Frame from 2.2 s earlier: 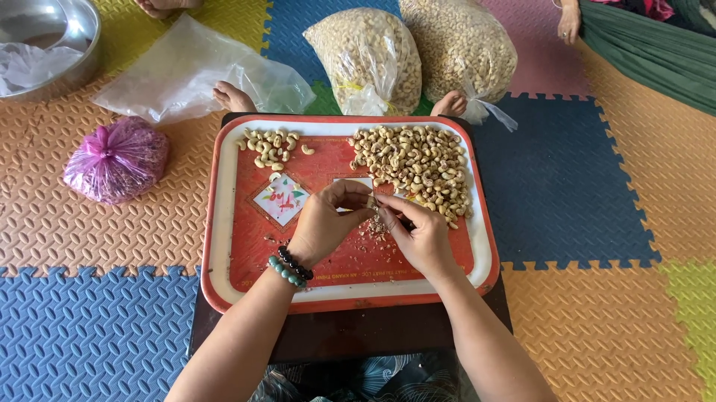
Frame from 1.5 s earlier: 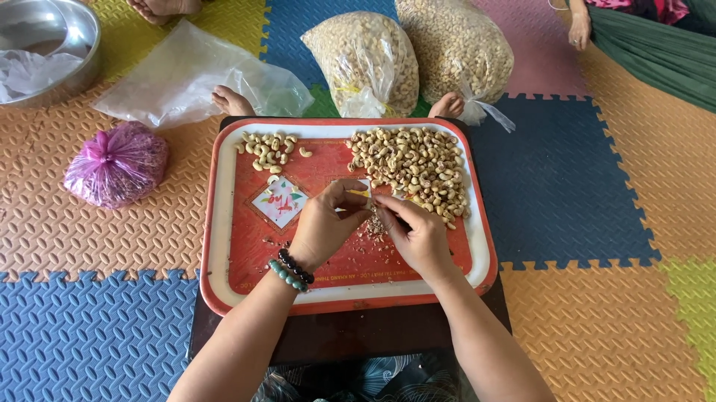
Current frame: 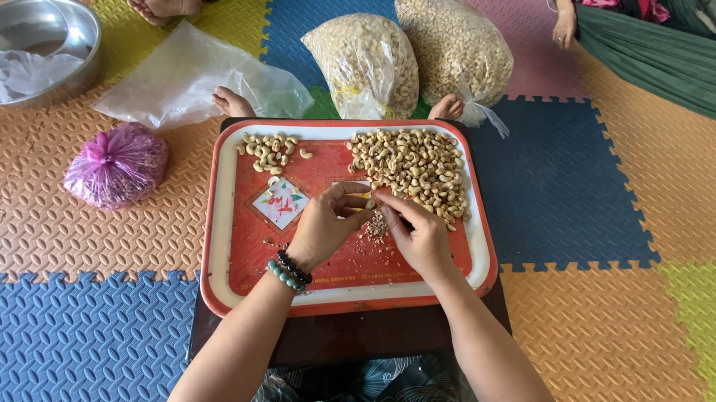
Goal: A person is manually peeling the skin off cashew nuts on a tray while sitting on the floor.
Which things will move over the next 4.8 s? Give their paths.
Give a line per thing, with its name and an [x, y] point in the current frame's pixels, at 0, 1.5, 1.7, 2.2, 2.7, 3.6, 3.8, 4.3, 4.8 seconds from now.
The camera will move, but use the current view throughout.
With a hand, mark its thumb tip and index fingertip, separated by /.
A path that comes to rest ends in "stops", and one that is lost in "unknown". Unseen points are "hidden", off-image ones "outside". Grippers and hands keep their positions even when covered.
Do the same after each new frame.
small dark peeling knife: [405, 223] [434, 213] [444, 211] [415, 212] [407, 214] [402, 225] [401, 225] stops
whole cashew nut: [370, 203] [282, 179] stops
left hand: [372, 215]/[368, 189] [359, 223]/[361, 210] [359, 223]/[361, 209] [367, 215]/[371, 203] [368, 210]/[370, 204] [367, 209]/[365, 198] [367, 210]/[364, 195] [369, 212]/[366, 191] [368, 212]/[364, 188]
right hand: [384, 206]/[374, 196] [411, 224]/[415, 178] [427, 226]/[423, 184] [396, 220]/[395, 181] [379, 215]/[401, 173] [381, 211]/[373, 196] [379, 214]/[371, 198] stops

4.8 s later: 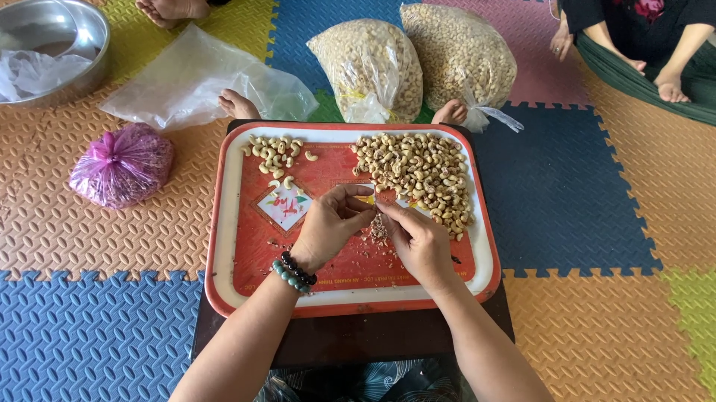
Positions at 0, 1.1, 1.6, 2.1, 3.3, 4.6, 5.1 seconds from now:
small dark peeling knife: [407, 233] [411, 234] [444, 202] [435, 205] hidden [409, 226] [409, 226]
small cashew piece: [376, 208] [372, 208] [339, 193] [296, 185] stops
left hand: [374, 215]/[369, 191] [367, 216]/[364, 182] [334, 201]/[342, 189] [352, 204]/[364, 189] [370, 203]/[375, 187] [371, 207]/[373, 191] [376, 212]/[378, 197]
right hand: [388, 216]/[378, 205] [387, 217]/[376, 205] [431, 190]/[435, 166] [420, 201]/[420, 172] [409, 203]/[403, 172] [387, 211]/[379, 198] [389, 212]/[380, 196]

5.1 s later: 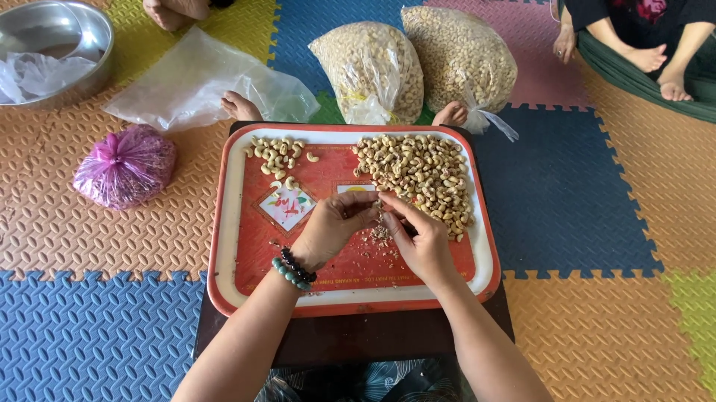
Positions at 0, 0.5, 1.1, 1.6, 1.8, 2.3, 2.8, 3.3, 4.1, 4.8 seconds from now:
left hand: [375, 212]/[377, 197] [365, 200]/[369, 194] [365, 202]/[371, 200] [365, 202]/[372, 202] [366, 199]/[374, 202] [377, 215]/[373, 204] [378, 214]/[377, 197] [372, 211]/[373, 203] [369, 207]/[375, 189] [366, 207]/[374, 195]

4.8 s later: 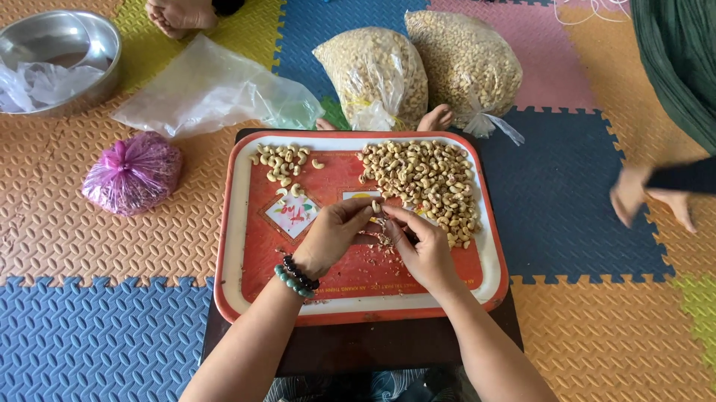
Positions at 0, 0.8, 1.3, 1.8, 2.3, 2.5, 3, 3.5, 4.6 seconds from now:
small dark peeling knife: [409, 233] [410, 231] [409, 229] [414, 227] [449, 206] [431, 210] [443, 224] [418, 225] [413, 232]
cashew nut with brown skin: hidden hidden hidden hidden hidden hidden [408, 196] [388, 214] [380, 207]
left hand: [367, 211]/[376, 199] [373, 208]/[380, 205] [374, 213]/[381, 209] [379, 222]/[384, 213] [320, 174]/[305, 151] [332, 184]/[316, 157] [370, 209]/[372, 191] [389, 225]/[388, 204] [377, 216]/[379, 200]
right hand: [389, 221]/[382, 207] [390, 216]/[383, 201] [389, 217]/[384, 208] [394, 212]/[387, 208] [433, 200]/[452, 164] [417, 205]/[422, 169] [412, 213]/[414, 184] [392, 216]/[403, 186] [391, 217]/[384, 203]

